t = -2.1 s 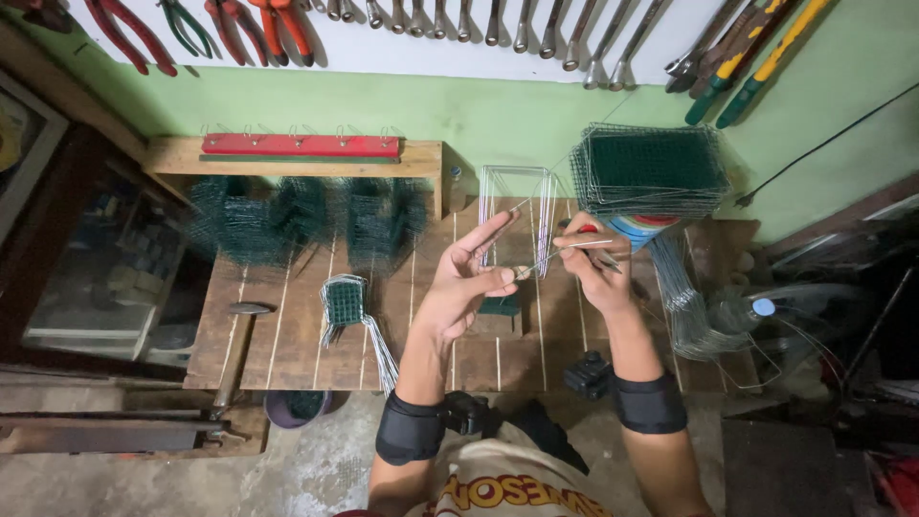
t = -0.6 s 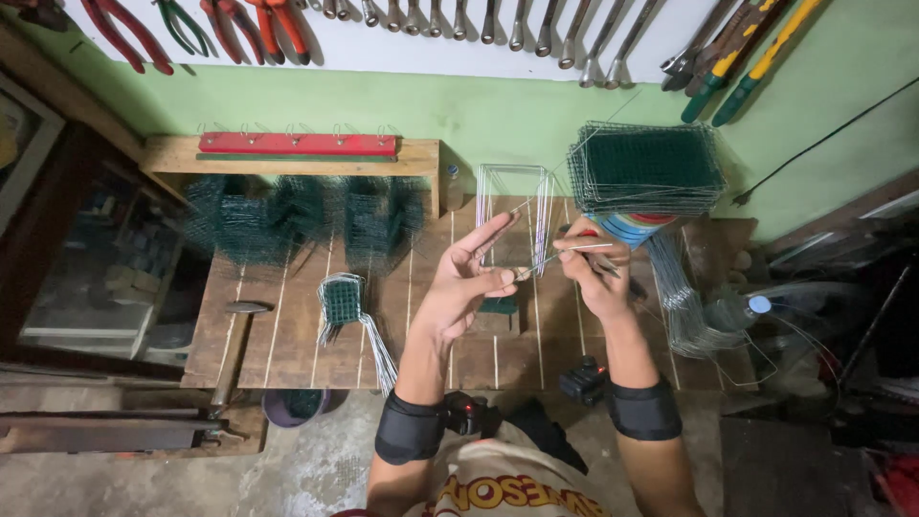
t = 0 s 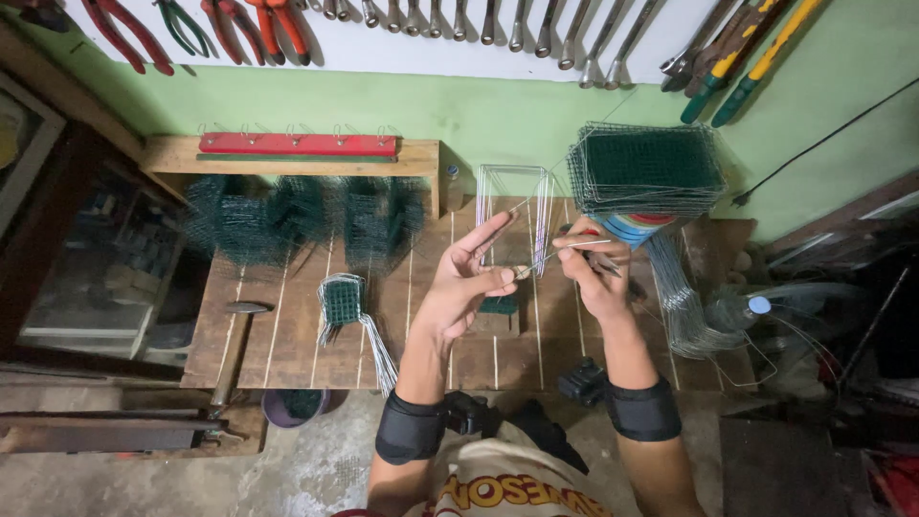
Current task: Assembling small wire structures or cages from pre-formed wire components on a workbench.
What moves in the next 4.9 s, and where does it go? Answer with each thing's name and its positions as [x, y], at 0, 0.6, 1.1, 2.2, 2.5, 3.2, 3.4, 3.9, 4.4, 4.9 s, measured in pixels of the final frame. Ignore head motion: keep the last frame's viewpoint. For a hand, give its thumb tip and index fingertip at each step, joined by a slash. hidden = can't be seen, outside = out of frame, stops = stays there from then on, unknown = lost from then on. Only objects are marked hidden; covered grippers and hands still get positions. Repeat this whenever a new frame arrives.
bent wire frame with mesh panel: [530, 237] [532, 236] [524, 230] [524, 212] [530, 201] [553, 215] [557, 212] [570, 209] [573, 200] [574, 195]
red-handled pliers: [597, 257] [599, 261] [604, 262] [612, 196] [625, 222] [635, 237] [639, 236] [649, 233] [635, 232] [632, 234]
left hand: [507, 276]/[504, 218] [510, 277]/[507, 219] [520, 273]/[502, 207] [495, 225]/[497, 209] [518, 211]/[523, 200] [537, 233]/[534, 218] [537, 229]/[532, 219] [556, 239]/[552, 228] [549, 231]/[548, 221] [552, 232]/[549, 216]
right hand: [562, 251]/[555, 244] [563, 249]/[556, 248] [573, 248]/[569, 243] [579, 192]/[573, 182] [591, 214]/[596, 194] [605, 227]/[614, 199] [607, 224]/[610, 202] [626, 213]/[629, 185] [603, 227]/[632, 179] [600, 227]/[619, 187]

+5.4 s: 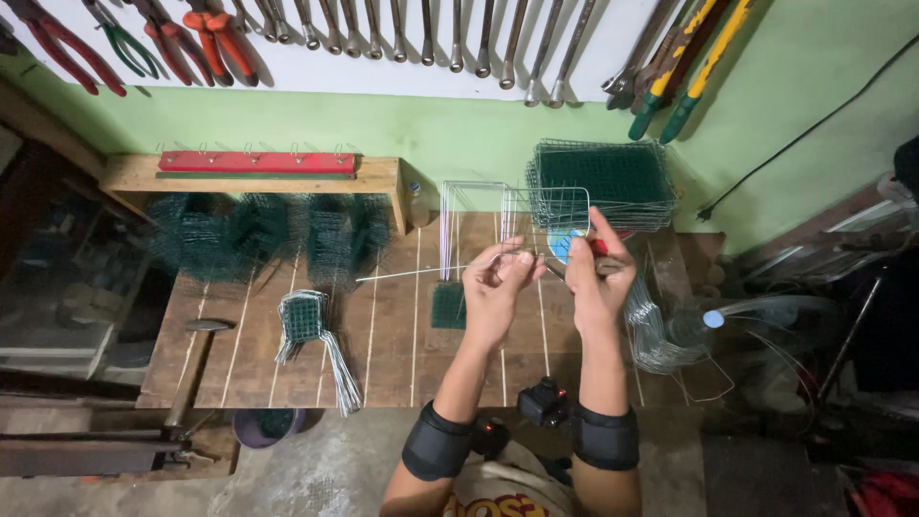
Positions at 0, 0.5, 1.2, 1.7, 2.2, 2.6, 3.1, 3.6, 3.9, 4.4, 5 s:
bent wire frame with mesh panel: [546, 218] [537, 211] [537, 215] [537, 215] [534, 217] [539, 215] [542, 217] [528, 247] [510, 247] [495, 225] [496, 225]
red-handled pliers: [605, 258] [595, 262] [590, 273] [588, 273] [583, 274] [600, 274] [595, 270] [584, 264] [585, 275] [563, 291] [547, 282]
left hand: [526, 258]/[525, 239] [517, 250]/[513, 232] [517, 253]/[515, 233] [518, 254]/[516, 234] [516, 255]/[515, 234] [515, 256]/[513, 234] [518, 260]/[518, 239] [514, 256]/[492, 228] [503, 252]/[498, 225] [501, 254]/[471, 214] [509, 271]/[477, 215]
right hand: [575, 244]/[592, 210] [561, 260]/[582, 223] [556, 265]/[562, 244] [558, 265]/[563, 245] [560, 260]/[563, 246] [564, 254]/[589, 244] [563, 259]/[567, 261] [556, 257]/[562, 250] [572, 257]/[569, 247] [531, 278]/[538, 266] [526, 275]/[527, 258]

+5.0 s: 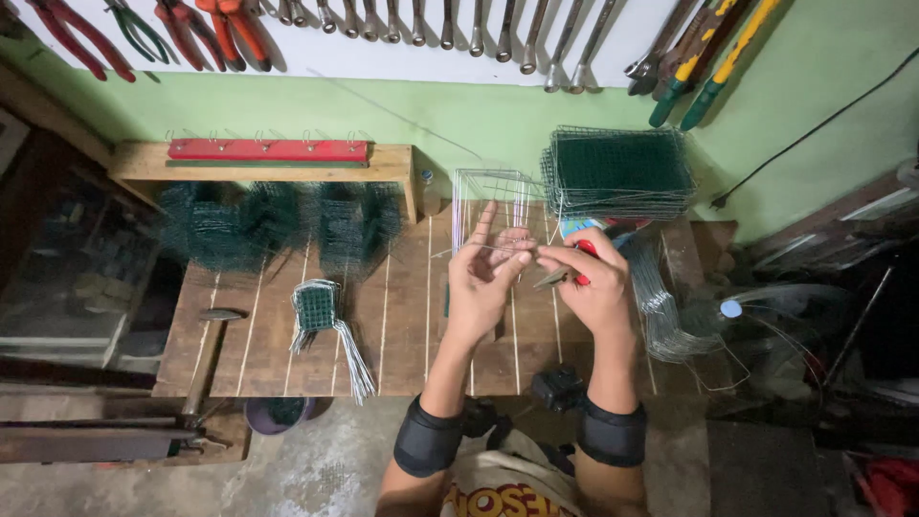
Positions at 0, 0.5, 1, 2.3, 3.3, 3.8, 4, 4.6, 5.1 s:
bent wire frame with mesh panel: [514, 213] [495, 212] [485, 213] [483, 213] stops
red-handled pliers: [566, 270] [537, 274] [524, 279] [534, 273] [545, 273] [540, 268] [537, 271] [536, 270] [535, 263]
left hand: [526, 258]/[493, 202] [505, 254]/[467, 200] [490, 256]/[456, 203] [486, 251]/[474, 247] [494, 260]/[468, 262] [493, 259]/[467, 247] stops
right hand: [544, 262]/[545, 245] [520, 261]/[524, 247] [511, 260]/[511, 247] [503, 261]/[515, 247] [505, 266]/[518, 257] [508, 260]/[514, 260] [503, 261]/[511, 258] [506, 259]/[513, 255] [507, 252]/[507, 245]

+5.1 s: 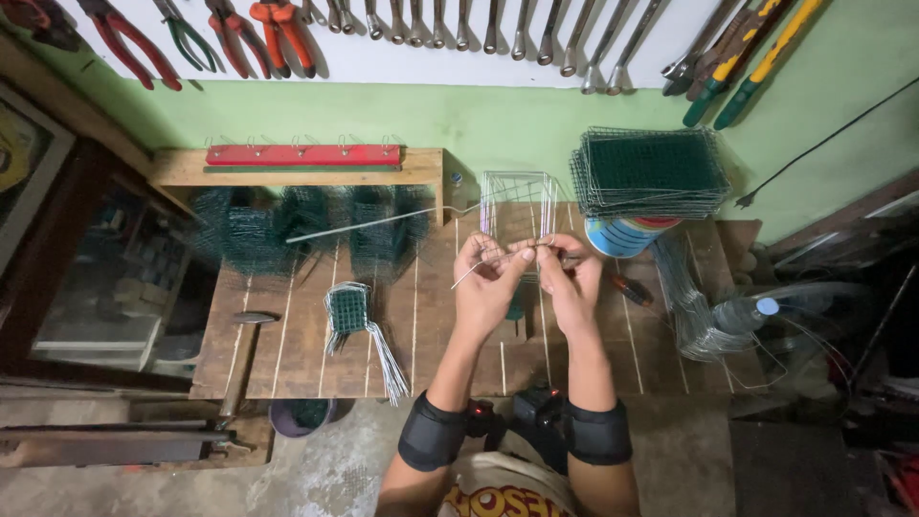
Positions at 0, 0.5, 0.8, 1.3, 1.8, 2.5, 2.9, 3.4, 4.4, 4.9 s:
bent wire frame with mesh panel: [514, 215] [512, 221] [501, 218] [485, 216] [486, 221] [496, 216] [503, 220] [508, 216] [494, 219] [494, 220]
red-handled pliers: [570, 261] [568, 259] [544, 251] [523, 253] [523, 252] [552, 241] [560, 237] [559, 236] [542, 249] [540, 251]
left hand: [526, 253]/[503, 252] [528, 256]/[500, 263] [512, 249]/[490, 252] [502, 246]/[479, 251] [507, 251]/[481, 257] [507, 250]/[485, 249] [520, 255]/[498, 253] [523, 254]/[503, 256] [521, 253]/[493, 257] [519, 252]/[494, 254]
right hand: [542, 250]/[541, 243] [542, 249]/[540, 246] [528, 252]/[531, 234] [524, 254]/[524, 243] [523, 251]/[507, 245] [524, 249]/[541, 228] [533, 258]/[549, 226] [538, 254]/[547, 230] [531, 249]/[543, 247] [532, 253]/[545, 254]

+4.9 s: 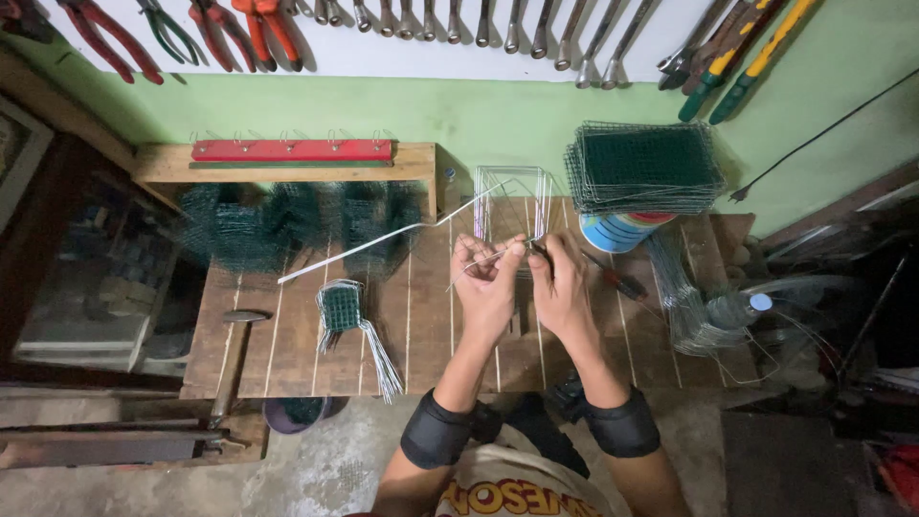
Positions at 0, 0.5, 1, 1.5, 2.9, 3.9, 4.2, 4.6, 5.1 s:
bent wire frame with mesh panel: [491, 217] [501, 220] [507, 221] [508, 224] [510, 228] [525, 220] [526, 220] [525, 220] [512, 222]
red-handled pliers: [538, 248] [544, 248] [551, 249] [545, 253] [542, 257] [579, 243] [577, 243] [577, 244] [562, 256]
left hand: [517, 249]/[491, 251] [523, 252]/[495, 256] [529, 253]/[503, 245] [525, 254]/[497, 257] [523, 255]/[495, 252] [538, 258]/[515, 254] [539, 258]/[517, 256] [538, 258]/[517, 254] [533, 258]/[509, 258]
right hand: [531, 251]/[543, 251] [538, 250]/[531, 248] [543, 249]/[538, 244] [545, 258]/[536, 249] [544, 260]/[538, 266] [555, 263]/[570, 235] [557, 264]/[569, 235] [554, 261]/[569, 236] [544, 261]/[555, 247]

